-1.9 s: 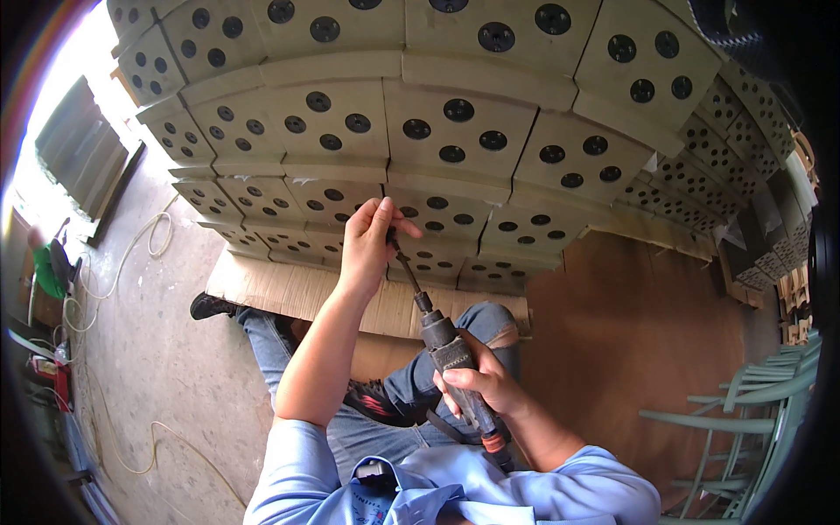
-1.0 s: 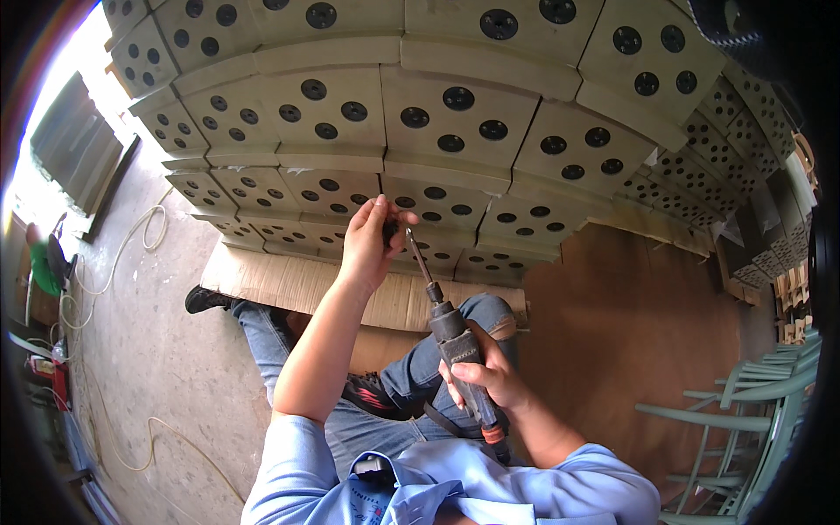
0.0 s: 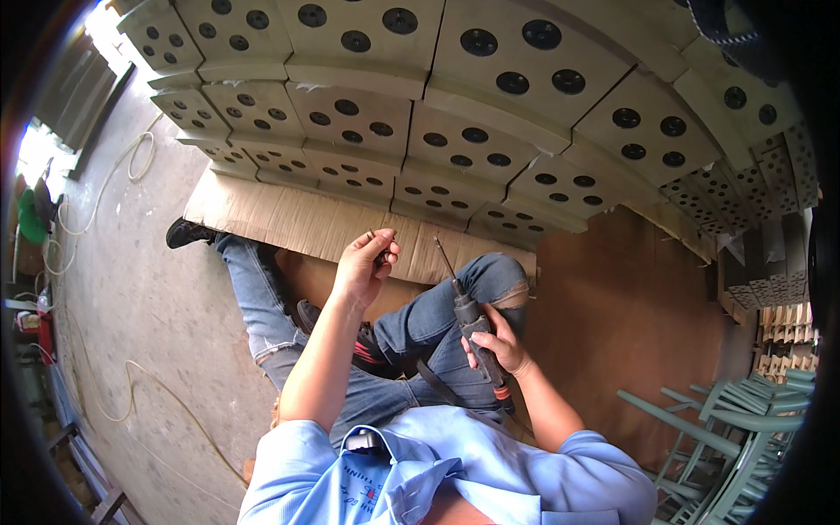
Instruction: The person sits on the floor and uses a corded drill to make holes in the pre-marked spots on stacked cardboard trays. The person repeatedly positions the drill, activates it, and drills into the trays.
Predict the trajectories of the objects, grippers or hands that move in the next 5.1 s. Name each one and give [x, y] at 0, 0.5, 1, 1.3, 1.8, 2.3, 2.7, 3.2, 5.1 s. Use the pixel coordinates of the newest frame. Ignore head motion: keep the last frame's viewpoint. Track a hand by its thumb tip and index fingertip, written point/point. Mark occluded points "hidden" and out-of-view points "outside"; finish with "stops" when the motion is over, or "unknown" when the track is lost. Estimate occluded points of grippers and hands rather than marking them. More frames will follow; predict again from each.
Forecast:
grey pneumatic drill with orange coupling: [474, 323] [454, 333] [444, 341] [443, 344] [447, 340] [504, 295] [498, 284] [502, 282] [481, 288]
handful of small dark screws: [382, 257] [366, 268] [365, 265] [364, 263] [363, 259] hidden hidden hidden [431, 120]
left hand: [386, 234]/[390, 234] [373, 242]/[380, 243] [367, 256]/[365, 268] [369, 263]/[359, 276] [370, 225]/[378, 248] [497, 93]/[510, 113] [513, 92]/[525, 113] [499, 98]/[511, 116] [432, 79]/[456, 99]
right hand: [475, 337]/[466, 313] [452, 348]/[444, 322] [443, 361]/[434, 331] [442, 365]/[436, 332] [452, 353]/[434, 325] [536, 286]/[478, 267] [532, 265]/[474, 249] [534, 251]/[481, 239] [487, 296]/[460, 276]

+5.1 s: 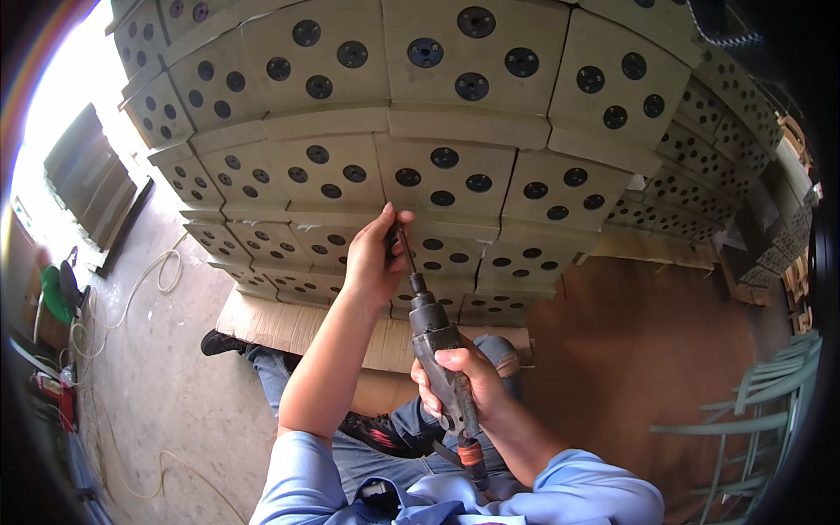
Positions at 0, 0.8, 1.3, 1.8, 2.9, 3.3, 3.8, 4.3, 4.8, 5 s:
grey pneumatic drill with orange coupling: [440, 352] [434, 347] [418, 334] [399, 324] [421, 330] [426, 361] [428, 356] [430, 350] [412, 330] [404, 332]
handful of small dark screws: [391, 239] [404, 228] hidden hidden [357, 271] [362, 251] [372, 245] [385, 229] hidden hidden
left hand: [386, 207]/[406, 219] [408, 194]/[424, 214] [418, 183]/[440, 201] [378, 239]/[388, 243] [347, 242]/[354, 250] [354, 219]/[361, 227] [365, 214]/[371, 223] [384, 197]/[392, 210] [401, 181]/[414, 191] [399, 181]/[411, 191]
right hand: [442, 356]/[426, 347] [442, 346]/[421, 348] [432, 315]/[397, 325] [410, 294]/[379, 299] [420, 332]/[408, 323] [419, 373]/[413, 348] unknown

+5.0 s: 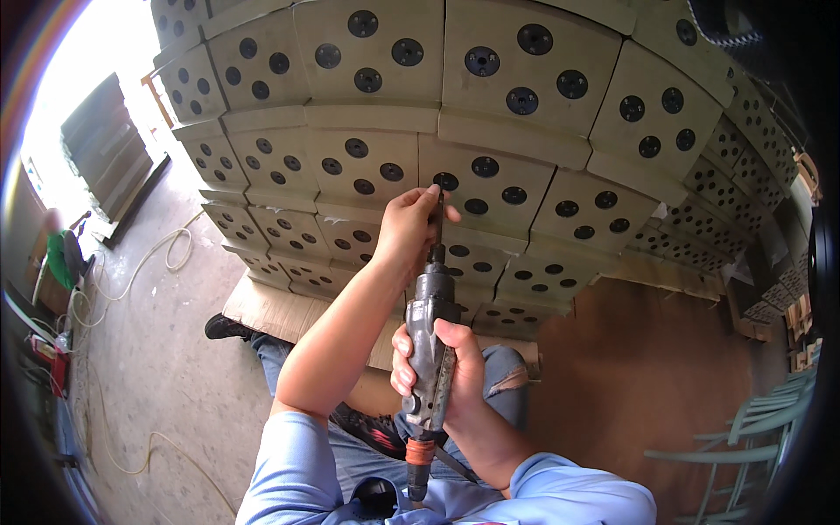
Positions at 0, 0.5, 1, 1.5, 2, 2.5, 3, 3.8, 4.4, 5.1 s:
grey pneumatic drill with orange coupling: [432, 339] [403, 322] [400, 316] [400, 310] [402, 308] [404, 304] [407, 304] [449, 406] [456, 422] [452, 414]
left hand: [435, 188]/[445, 199] [386, 218]/[393, 230] [387, 241]/[393, 249] [382, 259]/[385, 256] [385, 264]/[390, 263] [378, 264]/[388, 270] [371, 276]/[383, 284] [368, 348]/[369, 356] [431, 400]/[429, 402] [431, 409]/[432, 412]
right hand: [445, 322]/[408, 334] [406, 299]/[391, 307] [408, 287]/[383, 293] [405, 285]/[385, 282] [407, 280]/[390, 280] [405, 273]/[391, 280] [415, 276]/[394, 276] [433, 416]/[439, 398] [448, 435]/[458, 433] [444, 362]/[455, 364]

